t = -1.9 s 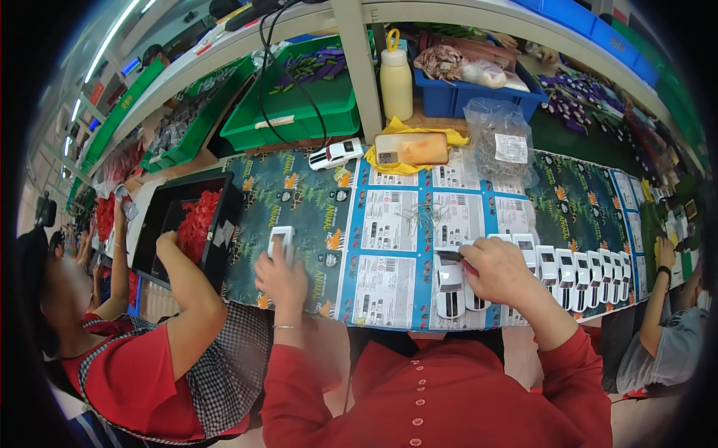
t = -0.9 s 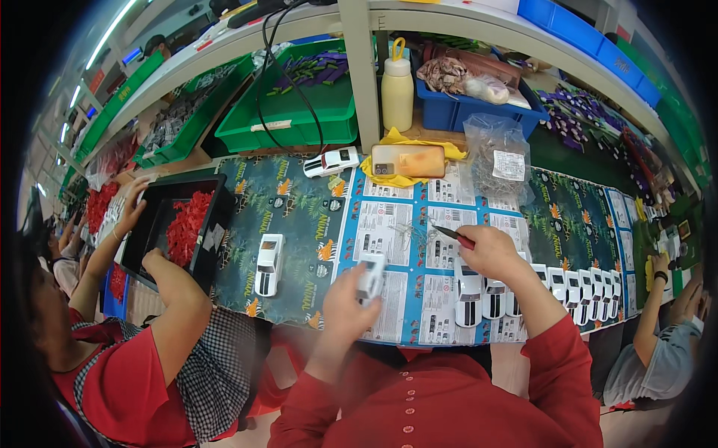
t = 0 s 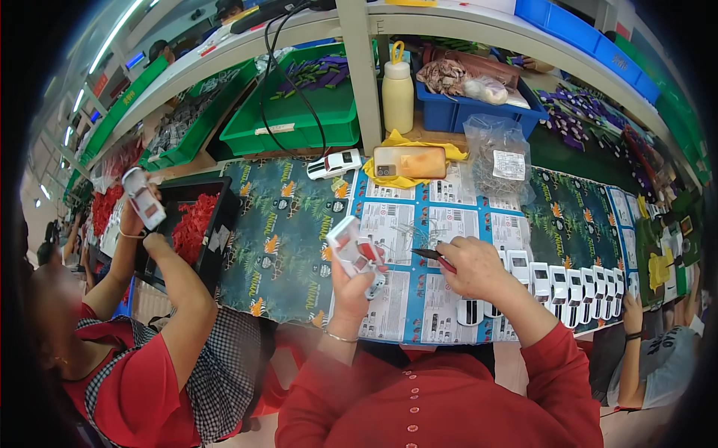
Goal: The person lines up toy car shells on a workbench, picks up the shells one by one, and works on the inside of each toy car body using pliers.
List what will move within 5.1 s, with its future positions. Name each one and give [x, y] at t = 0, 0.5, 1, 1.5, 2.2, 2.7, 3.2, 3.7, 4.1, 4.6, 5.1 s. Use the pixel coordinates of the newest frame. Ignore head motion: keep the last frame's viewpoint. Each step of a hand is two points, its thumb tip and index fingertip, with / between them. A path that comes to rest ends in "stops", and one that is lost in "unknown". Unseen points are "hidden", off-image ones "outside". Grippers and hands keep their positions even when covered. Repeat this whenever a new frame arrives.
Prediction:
red-handled pliers: [438, 258] [422, 270] [434, 283] [414, 307] [413, 311] [418, 307] [416, 302] [416, 313] [413, 313] [404, 308] [400, 307]
white toy car shell: [357, 255] [352, 275] [350, 281] [340, 282] [340, 284] [340, 287] [345, 287] [341, 290] [344, 295] [353, 291] [359, 292]
left hand: [368, 274]/[351, 233] [358, 283]/[362, 256] [357, 296]/[348, 254] [339, 296]/[331, 256] [366, 302]/[332, 261] [364, 303]/[330, 265] [370, 304]/[335, 266] [363, 303]/[327, 270] [368, 306]/[336, 274] [373, 312]/[346, 273] [372, 314]/[349, 276]
right hand: [446, 268]/[443, 254] [429, 284]/[426, 261] [439, 298]/[433, 278] [421, 321]/[416, 304] [418, 324]/[415, 307] [424, 322]/[421, 303] [422, 317]/[421, 298] [420, 332]/[423, 313] [414, 330]/[419, 317] [430, 321]/[423, 303] [429, 318]/[423, 304]

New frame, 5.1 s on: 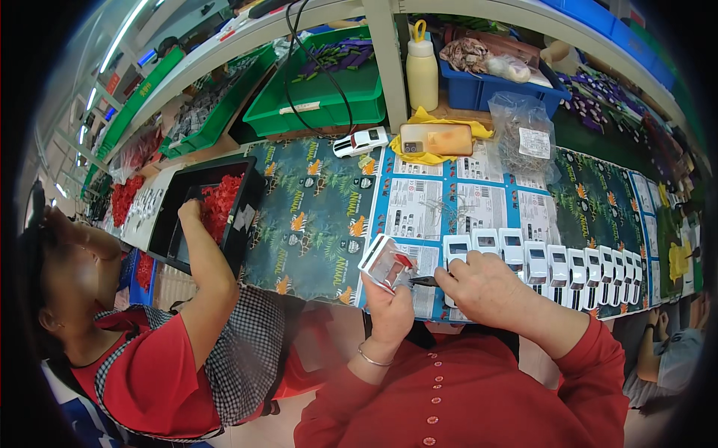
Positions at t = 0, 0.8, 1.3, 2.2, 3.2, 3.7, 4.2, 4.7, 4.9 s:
red-handled pliers: [429, 281] [444, 251] [433, 235] [492, 234] [462, 285] [452, 291] [444, 296] stops
white toy car shell: [388, 265] [340, 234] [294, 241] hidden hidden hidden hidden hidden hidden
white toy car shell: [457, 253] [457, 253] [457, 253] [445, 257] [387, 274] [376, 266] [382, 271] [379, 270] [375, 267]
left hand: [400, 289]/[378, 250] [357, 258]/[327, 228] [383, 267]/[384, 257] [442, 282]/[442, 249] [387, 292]/[388, 244] [363, 282]/[358, 238] [357, 297]/[362, 242] [356, 295]/[361, 243] [396, 282]/[378, 245]
right hand: [458, 293]/[452, 278] [469, 260]/[461, 249] [449, 229]/[445, 228] [497, 253]/[495, 237] [465, 299]/[460, 290] [460, 305]/[453, 293] [455, 309]/[449, 296] stops

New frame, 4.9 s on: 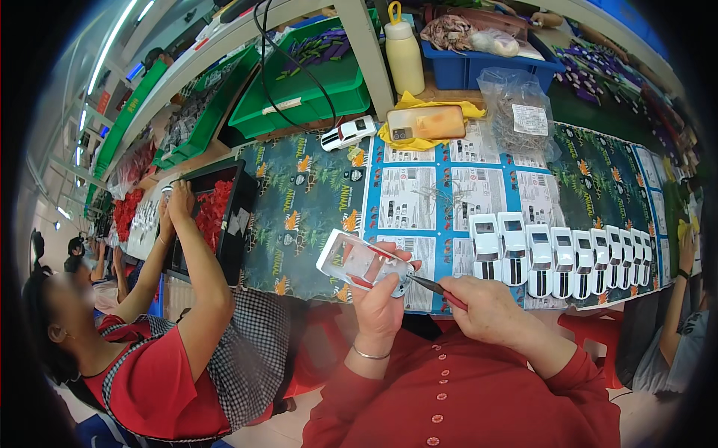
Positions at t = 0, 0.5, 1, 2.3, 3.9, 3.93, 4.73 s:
red-handled pliers: [440, 290] [436, 283] [428, 278] [535, 239] [480, 210] [480, 210] hidden
white toy car shell: [362, 264] [375, 260] [384, 262] [299, 240] stops
white toy car shell: [485, 246] [485, 246] [485, 246] [485, 246] [365, 263] [364, 263] [373, 260]
left hand: [389, 276]/[370, 239] [401, 280]/[384, 244] [406, 285]/[395, 251] [361, 245]/[345, 214] [390, 273]/[374, 246] [389, 274]/[375, 247] [364, 266]/[354, 238]
right hand: [453, 301]/[446, 289] [455, 298]/[447, 285] [456, 282]/[451, 272] [537, 258]/[542, 241] [496, 227]/[495, 216] [497, 225]/[496, 216] [511, 203]/[513, 202]

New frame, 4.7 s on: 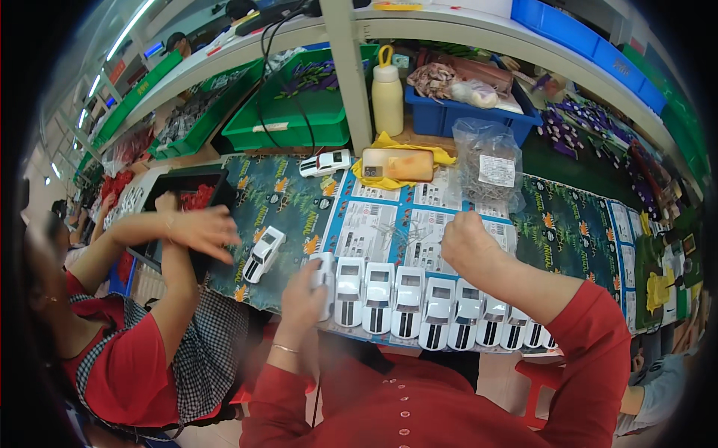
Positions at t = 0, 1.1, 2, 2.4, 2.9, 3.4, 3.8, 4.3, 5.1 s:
red-handled pliers: hidden [410, 309] [412, 313] [415, 318] [404, 330] [403, 329] [401, 329] [403, 332] [406, 335]
white toy car shell: [322, 282] [358, 303] [345, 309] [335, 290] [344, 286] [351, 288] [350, 287] [346, 291] [345, 295]
left hand: [319, 288]/[314, 261] [353, 329]/[353, 260] [335, 332]/[350, 269] [324, 304]/[317, 256] [312, 285]/[335, 253] [321, 289]/[344, 256] [361, 311]/[346, 258] [346, 328]/[339, 262] [351, 325]/[340, 267]
right hand: [464, 248]/[466, 247] [413, 328]/[411, 312] [416, 330]/[416, 318] [419, 334]/[417, 321] [416, 341]/[413, 331] [417, 342]/[410, 327] [415, 341]/[410, 328] [420, 345]/[414, 331] [419, 349]/[413, 335]

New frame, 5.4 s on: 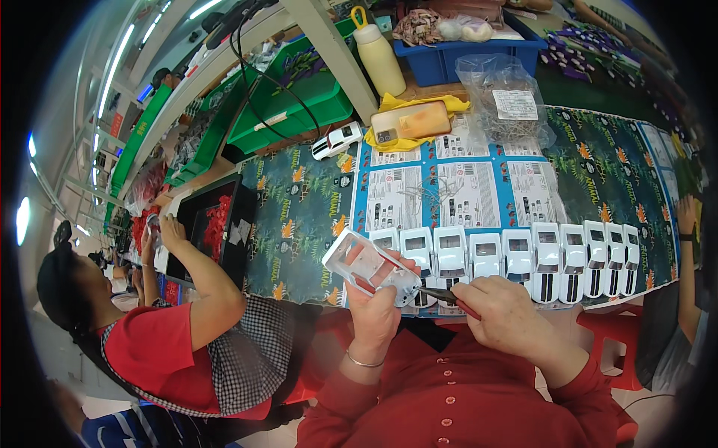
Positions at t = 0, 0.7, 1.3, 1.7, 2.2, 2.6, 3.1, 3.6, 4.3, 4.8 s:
red-handled pliers: [447, 296] [440, 288] [437, 287] [473, 254] [477, 200] [473, 190] [480, 192] [466, 220] [479, 224] [475, 246]
white toy car shell: [371, 268] [376, 267] [388, 266] [325, 235] [300, 243] [300, 243] hidden hidden hidden hidden
white toy car shell: [384, 240] [384, 240] [384, 240] [384, 240] [384, 240] [377, 254] [354, 246] [397, 219] [359, 235] [329, 244]
left hand: [396, 292]/[364, 241] [398, 290]/[363, 245] [406, 295]/[384, 246] [343, 256]/[315, 230] [355, 251]/[340, 234] [403, 272]/[386, 242] [403, 246]/[391, 207] [436, 228]/[417, 190] [404, 225]/[384, 188] [363, 234]/[365, 199]
right hand: [466, 312]/[461, 296] [462, 304]/[454, 289] [465, 299]/[462, 286] [484, 274]/[484, 252] [488, 213]/[495, 214] [481, 193]/[494, 205] [492, 200]/[497, 210] [476, 225]/[481, 240] [490, 249]/[493, 240] [483, 259]/[472, 248]

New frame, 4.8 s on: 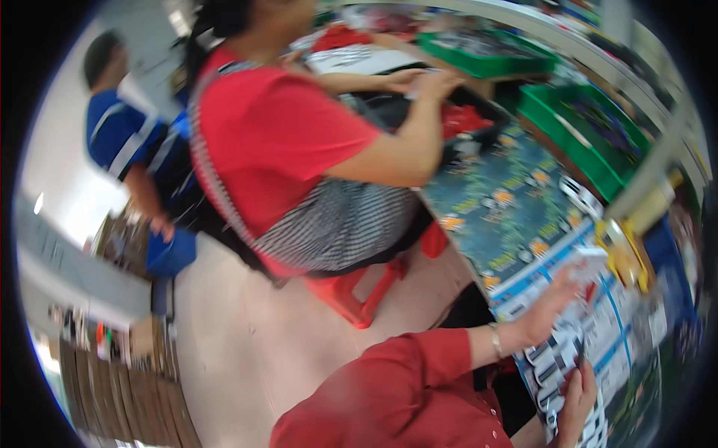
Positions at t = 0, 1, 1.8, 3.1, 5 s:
red-handled pliers: [579, 361] [556, 353] [555, 353] [554, 343] hidden
white toy car shell: [586, 278] [567, 287] [556, 287] [561, 299] [494, 213]
white toy car shell: [571, 333] [571, 333] [571, 333] [571, 333] [544, 313]
left hand: [573, 284]/[582, 263] [547, 280]/[567, 259] [546, 317]/[559, 264] [538, 326]/[561, 286] [524, 313]/[545, 296]
right hand: [575, 373]/[574, 359] [549, 369]/[558, 361] [547, 369]/[557, 360] [553, 369]/[561, 360] [604, 303]/[604, 298]

